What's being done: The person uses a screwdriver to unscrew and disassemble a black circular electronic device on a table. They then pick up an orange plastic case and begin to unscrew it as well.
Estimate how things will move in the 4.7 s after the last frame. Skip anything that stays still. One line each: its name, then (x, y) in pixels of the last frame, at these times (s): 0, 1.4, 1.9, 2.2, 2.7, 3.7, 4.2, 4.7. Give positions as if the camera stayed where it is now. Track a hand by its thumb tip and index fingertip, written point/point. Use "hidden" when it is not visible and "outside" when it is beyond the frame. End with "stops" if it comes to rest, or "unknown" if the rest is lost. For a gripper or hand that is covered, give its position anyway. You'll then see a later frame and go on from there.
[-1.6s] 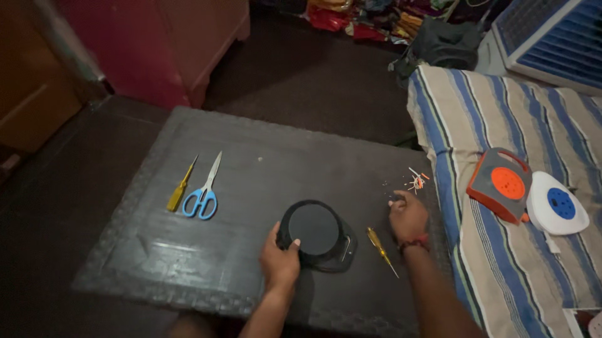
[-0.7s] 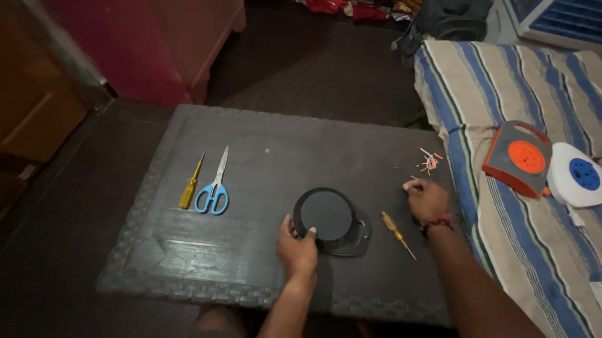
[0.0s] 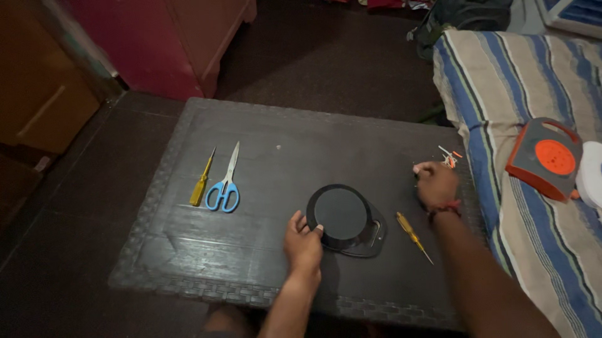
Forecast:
black and peach round extension reel: (342, 219) (343, 245) (340, 242) (351, 240) (357, 235) (344, 234) (322, 234) (322, 234)
slim amber tester screwdriver: (413, 236) (415, 252) (372, 244) (362, 217) (382, 207) (391, 204) (368, 209) (344, 226)
left hand: (319, 228)/(299, 212) (313, 242)/(314, 228) (310, 242)/(311, 232) (318, 243)/(320, 233) (318, 237)/(318, 230) (309, 233)/(305, 224) (232, 214)/(229, 203) (170, 231)/(162, 218)
right hand: (418, 168)/(418, 167) (411, 229)/(402, 237) (378, 229)/(372, 231) (364, 208)/(361, 203) (381, 199)/(374, 198) (389, 210)/(392, 201) (379, 215)/(389, 202) (183, 198)/(175, 192)

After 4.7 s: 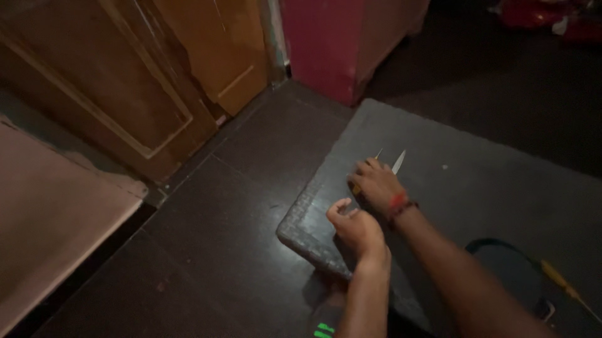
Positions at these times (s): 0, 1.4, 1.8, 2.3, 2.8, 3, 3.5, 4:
black and peach round extension reel: (508, 277) (539, 274) (530, 279) (525, 276) (519, 278) (522, 282) (520, 286) (512, 277)
yellow screwdriver with thick handle: (358, 186) (587, 276) (543, 274) (521, 273) (513, 269) (516, 267) (517, 267) (509, 264)
left hand: (354, 213)/(347, 199) (509, 283)/(494, 251) (509, 292)/(498, 264) (505, 289)/(492, 265) (501, 290)/(488, 265) (505, 291)/(489, 266) (501, 290)/(486, 266) (493, 287)/(482, 265)
right hand: (360, 188)/(353, 180) outside (564, 259)/(595, 241) (534, 259)/(556, 247) (537, 255)/(545, 243) (554, 255)/(548, 241) (557, 261)/(556, 243) (551, 257)/(545, 242)

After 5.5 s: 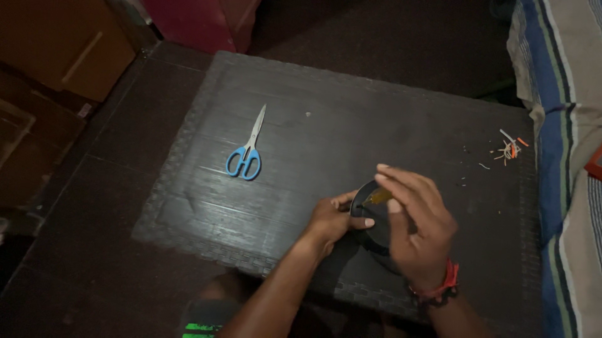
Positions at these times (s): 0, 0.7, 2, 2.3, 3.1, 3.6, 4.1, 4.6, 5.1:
black and peach round extension reel: (375, 222) (378, 220) (381, 213) (377, 206) (350, 202) (359, 184) (365, 187) (367, 229) (364, 237)
yellow screwdriver with thick handle: (377, 197) (381, 199) (395, 200) (398, 206) (474, 213) (481, 193) (475, 192) (429, 186) (393, 194)
left hand: (371, 222)/(369, 192) (369, 222)/(366, 193) (364, 215)/(357, 190) (353, 207)/(349, 186) (334, 184)/(323, 183) (334, 171)/(333, 172) (341, 174)/(338, 176) (351, 213)/(344, 197) (364, 197)/(367, 201)
right hand: (387, 198)/(381, 183) (394, 198)/(388, 181) (413, 189)/(410, 179) (414, 188)/(414, 174) (509, 192)/(487, 185) (463, 190)/(469, 182) (460, 188)/(466, 186) (418, 180)/(418, 180) (375, 192)/(370, 191)

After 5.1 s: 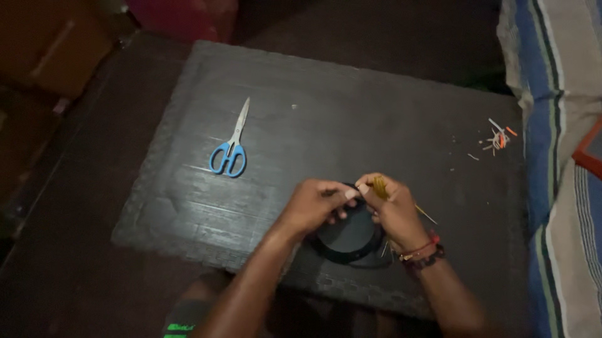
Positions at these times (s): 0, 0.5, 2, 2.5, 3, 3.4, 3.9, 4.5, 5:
black and peach round extension reel: (348, 233) (348, 233) (348, 233) (348, 233) (348, 233) (348, 233) (363, 231) (365, 236) (361, 229)
yellow screwdriver with thick handle: (380, 189) (383, 190) (408, 181) (390, 191) (409, 194) (407, 190) (393, 195) (378, 201) (400, 185)
left hand: (350, 193)/(354, 196) (354, 189)/(356, 192) (344, 189)/(341, 173) (367, 187)/(370, 193) (374, 192)/(373, 197) (361, 183)/(360, 183) (359, 221)/(353, 192) (360, 227)/(355, 196) (350, 217)/(337, 198)
right hand: (362, 187)/(357, 186) (360, 188)/(355, 187) (399, 175)/(397, 173) (374, 188)/(366, 189) (379, 192)/(374, 193) (375, 190)/(371, 192) (368, 192)/(365, 184) (359, 196)/(357, 190) (386, 188)/(377, 166)

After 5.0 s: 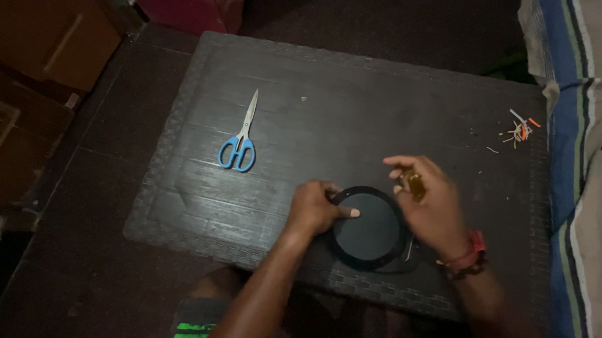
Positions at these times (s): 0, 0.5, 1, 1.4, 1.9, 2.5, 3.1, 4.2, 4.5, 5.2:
black and peach round extension reel: (370, 228) (379, 233) (373, 239) (368, 241) (368, 243) (369, 241) (371, 242) (372, 237) (371, 239) (381, 212)
yellow screwdriver with thick handle: (413, 185) (461, 173) (392, 196) (380, 196) (368, 190) (358, 198) (364, 194) (356, 199) (358, 201) (460, 184)
left hand: (358, 217)/(345, 196) (366, 222)/(356, 201) (359, 230)/(346, 208) (357, 227)/(347, 209) (357, 227)/(347, 210) (359, 226)/(348, 210) (359, 226)/(348, 212) (360, 222)/(348, 207) (359, 221)/(347, 210) (352, 218)/(334, 191)
right hand: (398, 188)/(388, 164) (470, 160)/(447, 136) (377, 192)/(389, 158) (360, 199)/(379, 156) (349, 192)/(351, 164) (360, 198)/(353, 177) (356, 194)/(354, 176) (352, 206)/(339, 175) (349, 206)/(342, 190) (497, 182)/(493, 204)

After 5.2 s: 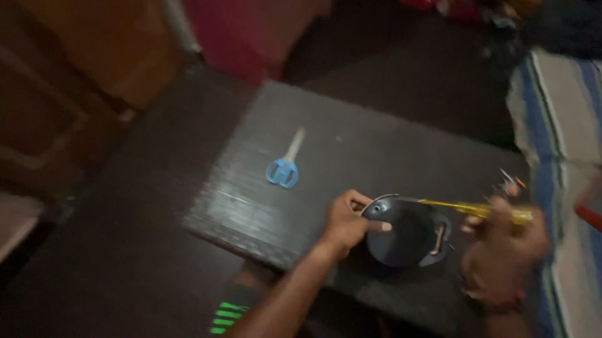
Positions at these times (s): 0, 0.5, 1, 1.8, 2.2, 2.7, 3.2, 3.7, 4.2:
black and peach round extension reel: (404, 231) (254, 141) (270, 113) hidden hidden (278, 114) stops
yellow screwdriver with thick handle: (470, 209) (357, 203) stops
coiled black cable: hidden hidden hidden outside outside outside outside outside (369, 331)
left hand: (386, 227)/(372, 206) (243, 157)/(242, 144) (267, 143)/(274, 133) outside outside outside outside (350, 303)/(352, 311) outside/(366, 326)
right hand: (499, 201)/(497, 218) (345, 214)/(355, 212) (339, 211)/(364, 204) outside outside outside outside/(432, 317) outside/(352, 320) outside/(373, 318)

